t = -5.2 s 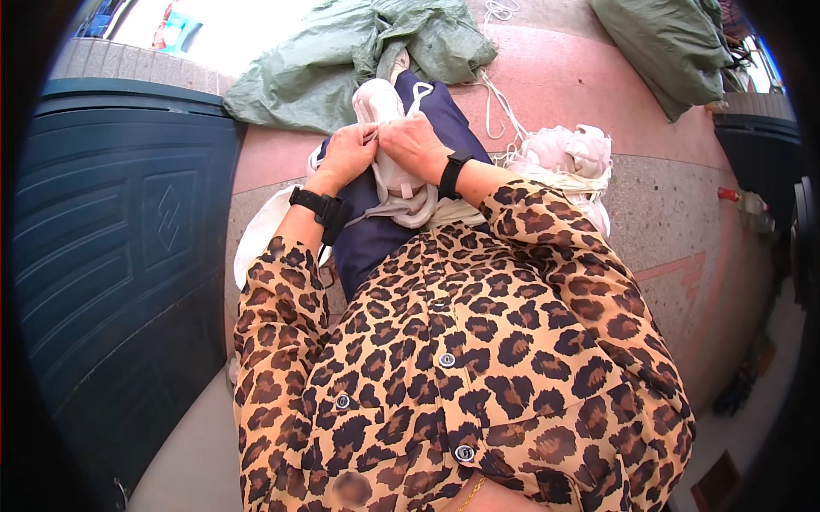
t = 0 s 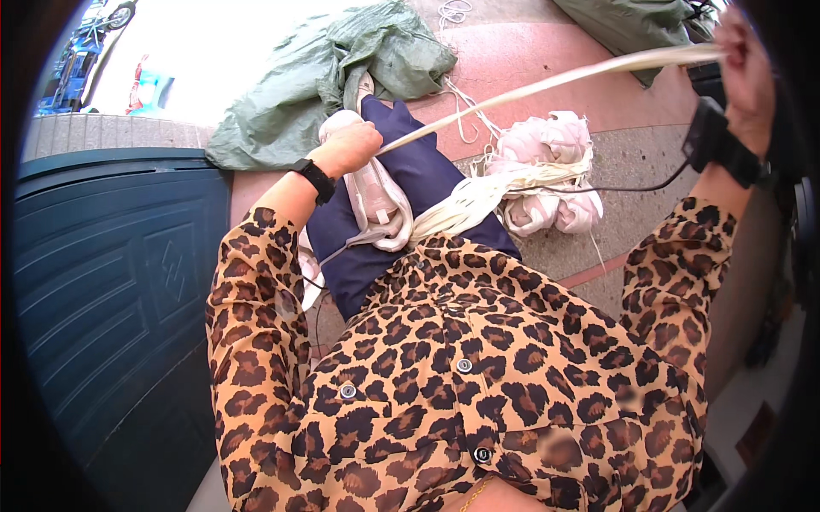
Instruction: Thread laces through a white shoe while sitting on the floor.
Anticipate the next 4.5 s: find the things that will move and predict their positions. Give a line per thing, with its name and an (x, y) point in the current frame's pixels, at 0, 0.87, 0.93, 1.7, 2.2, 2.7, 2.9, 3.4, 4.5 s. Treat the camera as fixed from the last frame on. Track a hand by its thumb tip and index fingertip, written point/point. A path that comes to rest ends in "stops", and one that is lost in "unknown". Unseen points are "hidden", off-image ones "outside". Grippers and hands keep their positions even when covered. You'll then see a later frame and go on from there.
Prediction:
flat white shoelace: (493, 102) (385, 175) (382, 173) (385, 175) (382, 125) (353, 165) (354, 167) (363, 160) (370, 156)
left hand: (367, 151)/(369, 151) (374, 155)/(371, 153) (373, 151)/(370, 148) (371, 143)/(361, 142) (326, 126)/(330, 124) (134, 235)/(137, 244) (133, 290)/(135, 286) (352, 176)/(354, 173) (350, 169)/(350, 170)
right hand: (715, 10)/(706, 11) (399, 186)/(399, 185) (396, 184)/(396, 183) (391, 229)/(387, 225) unknown

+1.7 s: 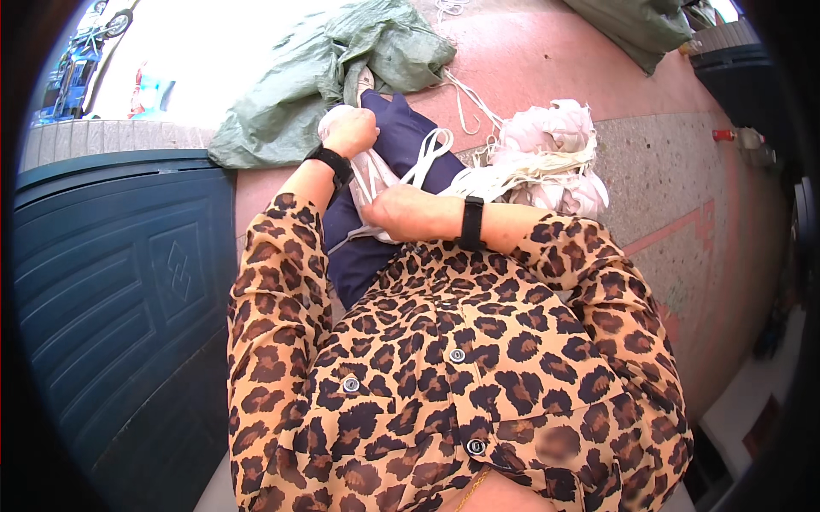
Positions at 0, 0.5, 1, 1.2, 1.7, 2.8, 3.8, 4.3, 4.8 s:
flat white shoelace: (382, 166) (375, 116) (344, 154) (348, 158) (359, 153) (366, 149) (373, 142) (367, 125) (410, 128)
left hand: (366, 136)/(357, 136) (319, 120)/(323, 118) (136, 238)/(138, 248) (138, 294)/(139, 290) (348, 169)/(351, 167) (346, 162)/(346, 163) (366, 150)/(360, 149) (360, 125)/(357, 125) (357, 147)/(350, 143)

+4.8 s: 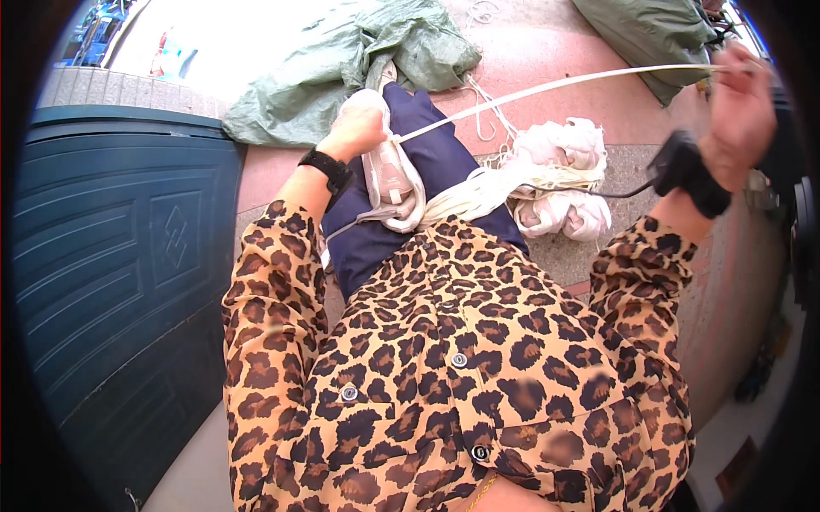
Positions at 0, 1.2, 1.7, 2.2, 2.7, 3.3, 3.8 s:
flat white shoelace: (442, 123) (377, 142) (406, 122) (377, 134) stops
left hand: (383, 134)/(376, 129) (346, 157)/(345, 153) (378, 121)/(373, 112) (259, 94)/(269, 102) (289, 143)/(302, 154) (368, 158)/(364, 161) (353, 153)/(350, 158)
right hand: (741, 64)/(741, 65) (389, 157)/(391, 165) unknown

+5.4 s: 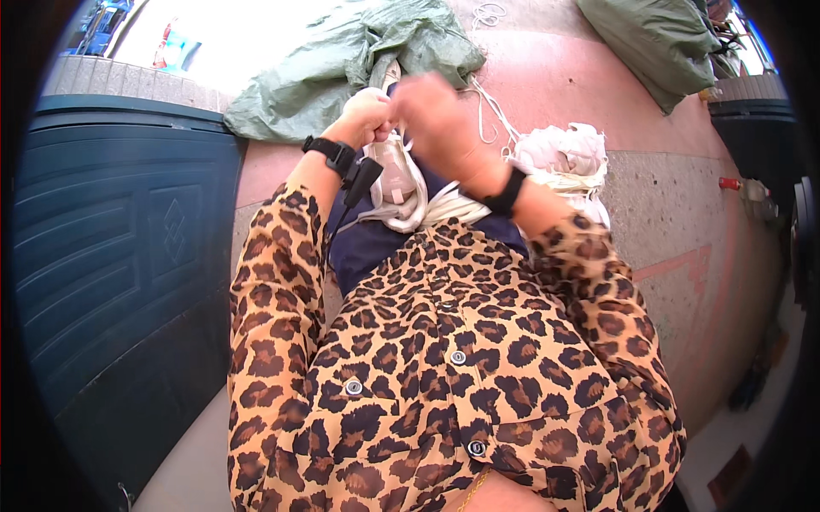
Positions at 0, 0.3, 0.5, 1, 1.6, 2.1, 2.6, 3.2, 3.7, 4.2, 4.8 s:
flat white shoelace: (405, 148) (453, 117) (400, 150) (373, 141) (449, 134) (412, 130) (381, 153) (390, 143) (386, 144) (385, 143) (396, 143)
left hand: (406, 114)/(402, 107) (389, 109)/(386, 91) (357, 134)/(356, 112) (360, 142)/(353, 121) (370, 139)/(373, 129) (382, 139)/(384, 145) (191, 147)/(198, 145) (378, 165)/(376, 166) (377, 159)/(377, 155) (384, 153)/(384, 154) (376, 149)/(377, 160)

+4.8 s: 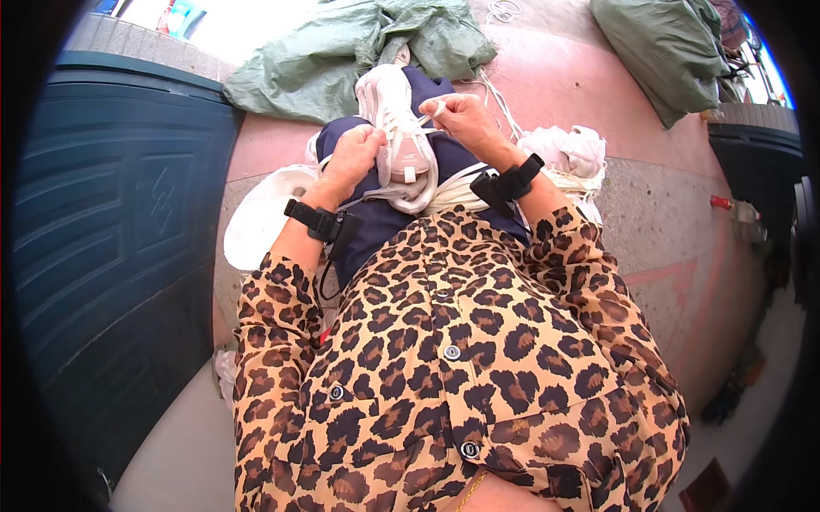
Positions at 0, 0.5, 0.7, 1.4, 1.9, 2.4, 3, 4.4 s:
left hand: (385, 131)/(384, 142) (399, 128)/(396, 137) (395, 129)/(394, 137) (398, 129)/(393, 129) (407, 128)/(398, 136) (316, 104)/(321, 99) (266, 123)/(271, 123) (407, 121)/(401, 115)
right hand: (426, 107)/(426, 121) (424, 107)/(427, 122) (427, 106)/(430, 121) (409, 113)/(410, 117) (429, 131)/(431, 130) (504, 124)/(498, 115) (473, 128)/(472, 126) (420, 120)/(424, 112)

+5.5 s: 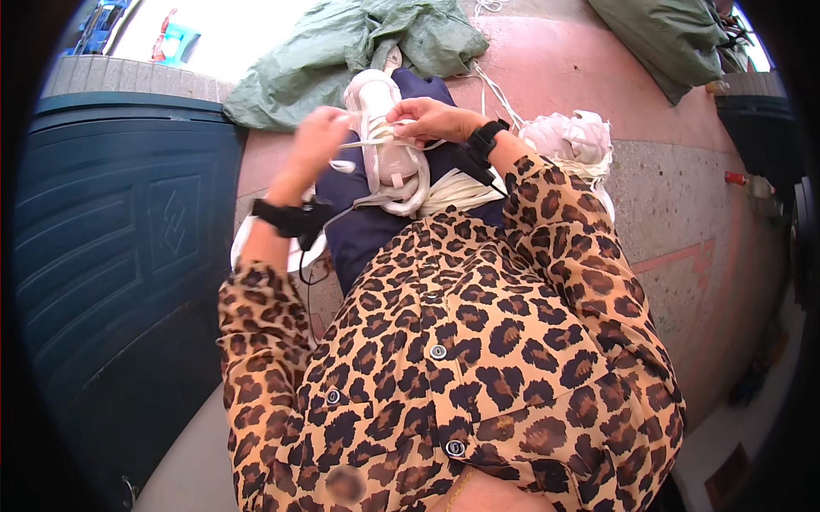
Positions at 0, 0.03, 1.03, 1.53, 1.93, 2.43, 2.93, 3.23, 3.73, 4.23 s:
flat white shoelace: (382, 137) (382, 136) (389, 133) (393, 134) (393, 131) (394, 129) (416, 131) (394, 119) (393, 122) (398, 112)
left hand: (350, 123)/(346, 121) (329, 113)/(328, 118) (256, 148)/(261, 143) (369, 150)/(366, 152) (378, 146)/(372, 148) (374, 157)/(371, 150) (405, 129)/(403, 127) (401, 146)/(403, 141) (379, 126)/(380, 120) (397, 120)/(395, 120)
right hand: (396, 134)/(388, 127) (399, 134)/(391, 125) (433, 132)/(432, 132) (431, 138)/(432, 140) (414, 143)/(420, 145) (432, 139)/(433, 136) (424, 145)/(431, 142) (418, 122)/(414, 113) (410, 124)/(403, 115) (402, 122)/(400, 116)

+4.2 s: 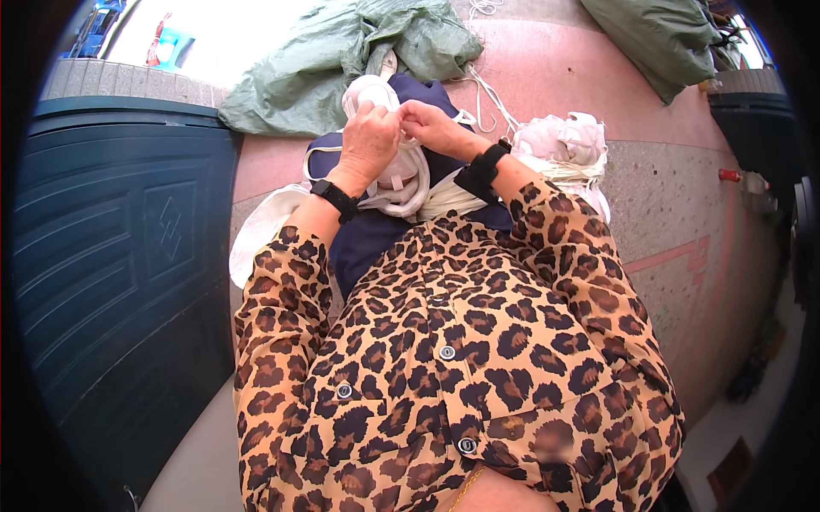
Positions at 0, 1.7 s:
flat white shoelace: (395, 118) (386, 137)
left hand: (394, 126)/(391, 126) (332, 157)/(330, 152)
right hand: (399, 128)/(396, 122) (424, 143)/(425, 141)

